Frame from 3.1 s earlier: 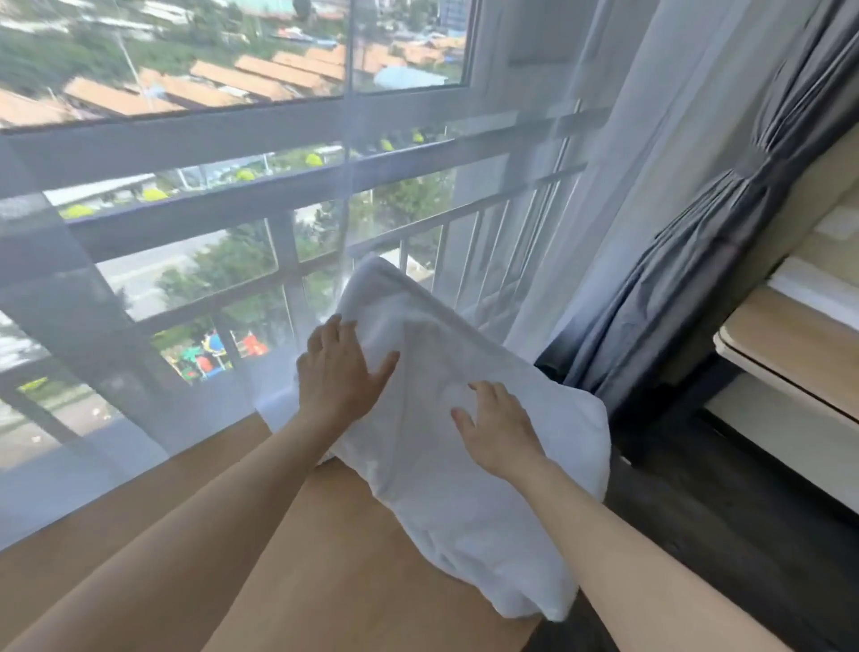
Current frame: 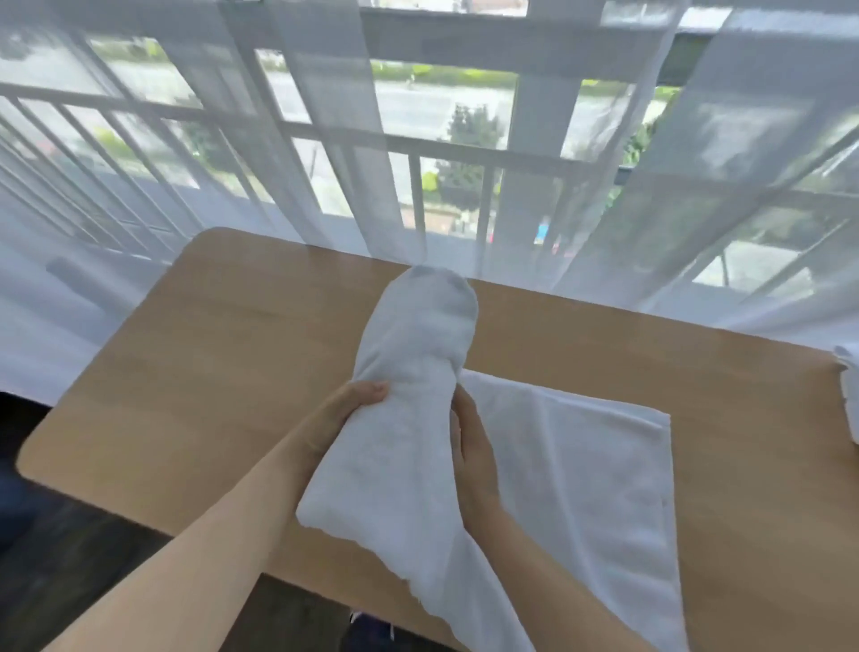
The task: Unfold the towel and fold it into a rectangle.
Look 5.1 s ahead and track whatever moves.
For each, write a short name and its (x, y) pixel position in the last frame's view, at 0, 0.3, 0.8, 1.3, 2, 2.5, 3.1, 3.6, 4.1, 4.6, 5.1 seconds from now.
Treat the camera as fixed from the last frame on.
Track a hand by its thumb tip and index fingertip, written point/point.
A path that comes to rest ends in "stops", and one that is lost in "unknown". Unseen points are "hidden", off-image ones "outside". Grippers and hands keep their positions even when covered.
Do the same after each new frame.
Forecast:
white towel: (470, 470) (424, 464) (415, 455) (431, 415) (430, 416) (414, 410) (417, 407) (438, 415) (443, 418) (442, 417) (427, 412)
left hand: (399, 391)/(417, 382) (330, 404)/(335, 370) (261, 385)/(242, 353) (285, 372)/(258, 366) (271, 367)/(241, 332) (383, 440)/(393, 412) (607, 492)/(608, 442) (586, 478)/(576, 426) (585, 479)/(578, 428) (586, 479)/(582, 428) (567, 494)/(572, 452)
right hand: (442, 408)/(439, 382) (362, 415)/(378, 387) (355, 428)/(382, 390) (388, 409)/(410, 368) (390, 404)/(411, 363) (477, 461)/(501, 428) (661, 486)/(696, 502) (707, 470)/(725, 469) (708, 391)/(714, 395) (620, 481)/(643, 443) (624, 542)/(645, 499)

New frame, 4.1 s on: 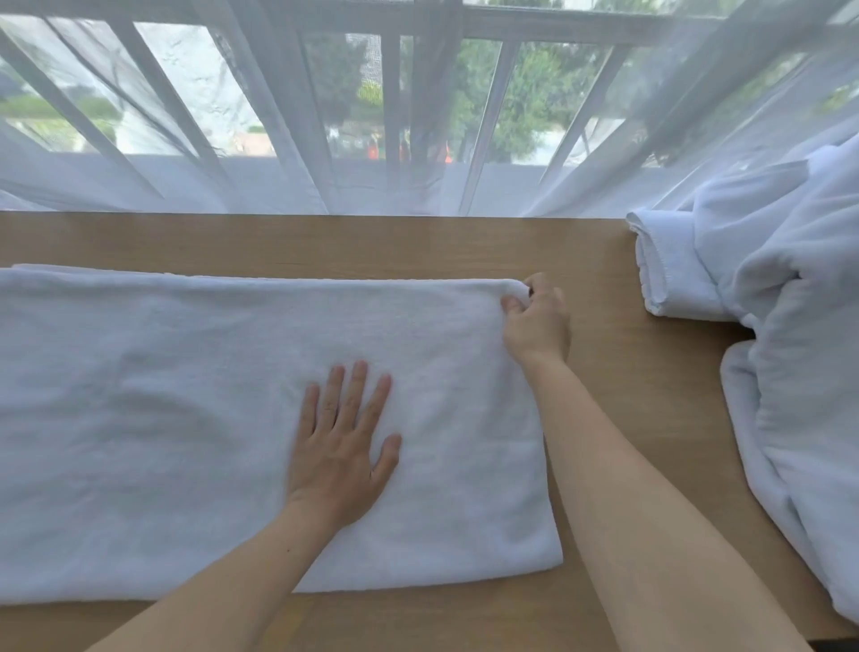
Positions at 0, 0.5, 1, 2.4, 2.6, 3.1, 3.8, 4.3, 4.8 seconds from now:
white towel: (188, 423) (186, 422) (158, 426) (184, 409) (184, 409) (190, 414) (192, 426) (209, 423) (214, 417)
left hand: (391, 436)/(378, 378) (392, 435)/(382, 376) (365, 464)/(372, 409) (330, 477)/(329, 409) (330, 476)/(329, 408) (329, 475)/(329, 410) (215, 480)/(242, 433) (163, 392)/(177, 343) (195, 371)/(201, 320)
right hand: (510, 295)/(517, 298) (424, 429)/(446, 376) (434, 495)/(452, 440) (386, 398)/(394, 353) (489, 323)/(516, 294) (443, 306)/(465, 273) (250, 481)/(282, 427) (209, 462)/(239, 408) (214, 463)/(243, 408)

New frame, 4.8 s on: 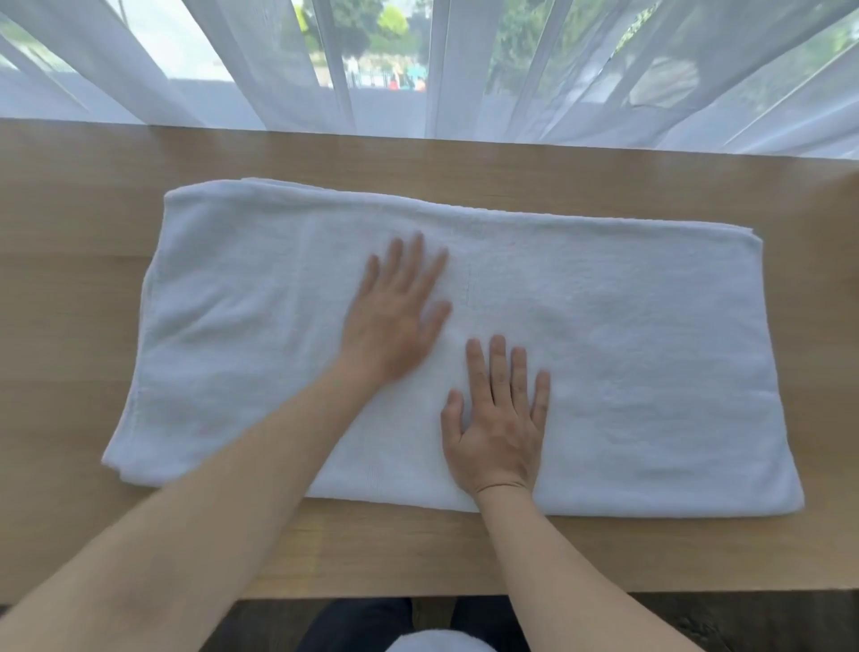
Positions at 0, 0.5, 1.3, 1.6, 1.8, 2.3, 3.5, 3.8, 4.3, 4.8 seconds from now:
white towel: (456, 350) (491, 352) (482, 348) (483, 345) (486, 353) (477, 357) (448, 351) (461, 347) (509, 332) (583, 348)
left hand: (440, 303)/(433, 252) (267, 243)/(240, 196) (213, 188)/(189, 172) (244, 234)/(210, 193) (391, 398)/(388, 342) (301, 411)/(289, 356) (455, 368)/(434, 309) (556, 335)/(533, 278) (726, 309)/(710, 256) (818, 302)/(763, 250)
right hand: (459, 393)/(483, 342) (461, 396)/(482, 342) (461, 397)/(483, 345) (460, 398)/(483, 344) (459, 397)/(482, 343) (462, 396)/(483, 342) (482, 395)/(490, 349) (586, 362)/(593, 317) (749, 354)/(779, 328) (796, 389)/(813, 436)

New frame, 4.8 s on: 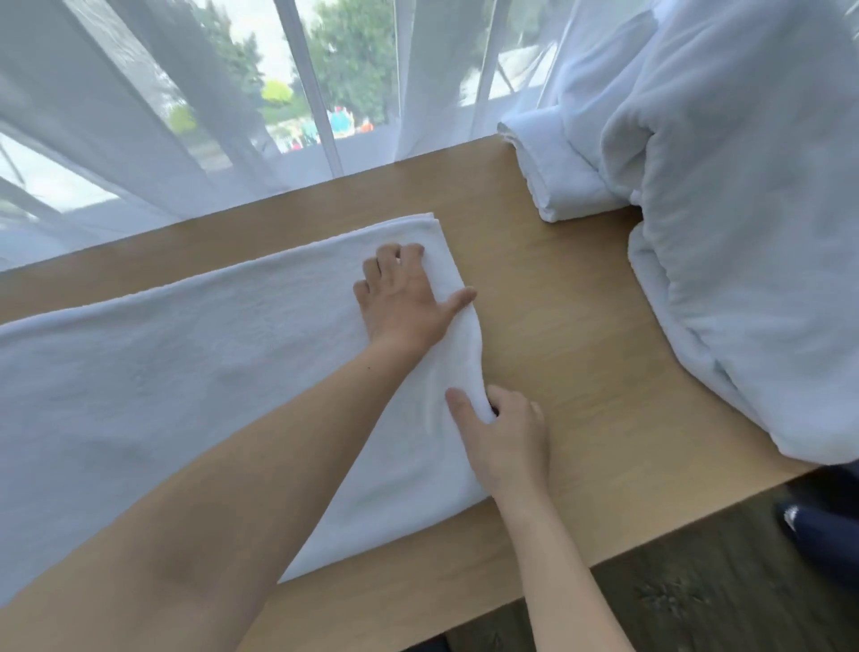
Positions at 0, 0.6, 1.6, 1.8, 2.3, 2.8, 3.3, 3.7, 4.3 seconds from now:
white towel: (168, 444) (118, 500) outside outside outside outside outside outside outside
left hand: (473, 287)/(418, 251) (271, 237)/(258, 249) outside outside outside outside outside outside outside
right hand: (451, 389)/(480, 431) (151, 460)/(234, 489) outside outside outside outside outside outside outside

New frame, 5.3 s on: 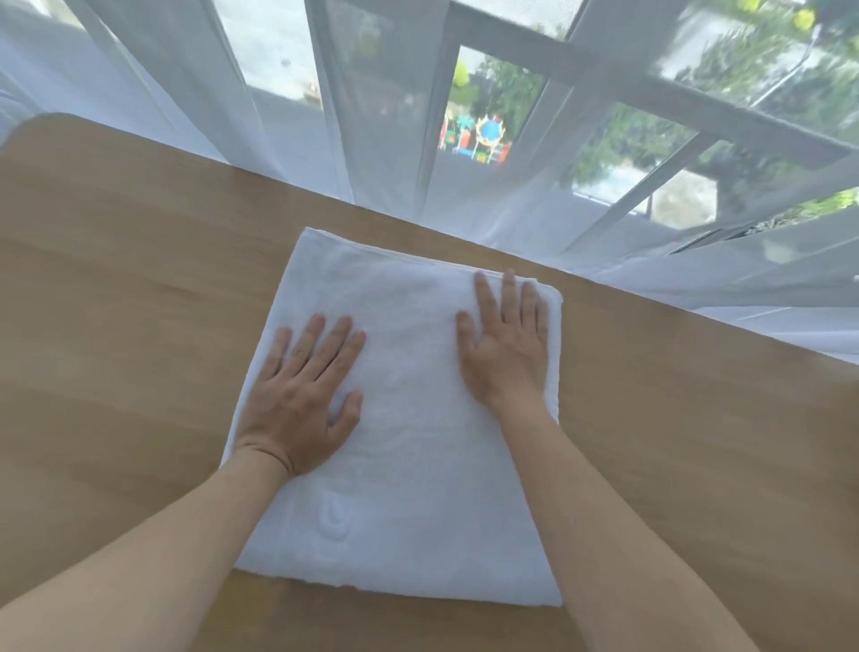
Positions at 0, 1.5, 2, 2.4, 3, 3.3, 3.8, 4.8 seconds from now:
white towel: (409, 417) (407, 417) (398, 420) (386, 439) (381, 456) (408, 444) (450, 348) (439, 329)
left hand: (352, 387)/(351, 329) (369, 275)/(373, 238) (320, 541)/(337, 474) (232, 560)/(271, 516) (257, 514)/(270, 481) (173, 443)/(265, 400) (303, 268)/(292, 322) (428, 284)/(437, 245)
right hand: (467, 315)/(486, 276) (394, 467)/(424, 409) (405, 463)/(422, 408) (349, 577)/(389, 503) (458, 572)/(447, 537) (511, 482)/(525, 462) (521, 306)/(542, 309) (441, 295)/(445, 256)

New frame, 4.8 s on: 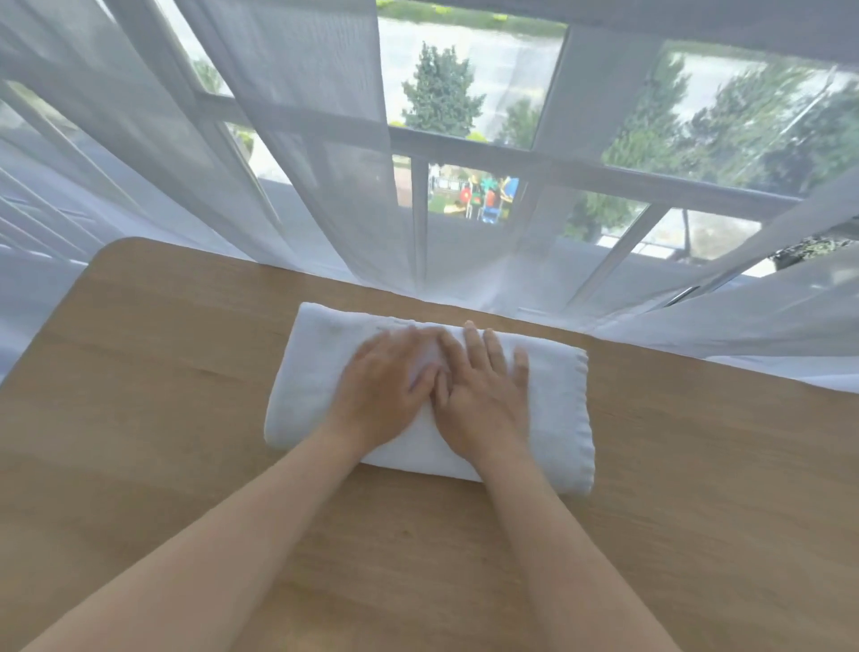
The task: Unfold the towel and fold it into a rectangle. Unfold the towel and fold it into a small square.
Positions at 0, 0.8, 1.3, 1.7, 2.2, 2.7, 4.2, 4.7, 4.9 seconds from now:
white towel: (436, 397) (446, 399) (432, 400) (334, 365) (322, 343) (321, 340) (261, 252) (261, 252) hidden
left hand: (423, 356)/(429, 320) (344, 336)/(314, 350) (285, 325)/(260, 338) (99, 267)/(86, 287) (89, 223)/(68, 257) (104, 240)/(78, 190) (334, 567)/(301, 576) outside outside
right hand: (435, 365)/(440, 328) (549, 356)/(579, 363) (487, 370)/(523, 385) (305, 300)/(351, 325) (282, 255)/(320, 275) (271, 254)/(318, 264) (404, 602)/(439, 537) outside outside

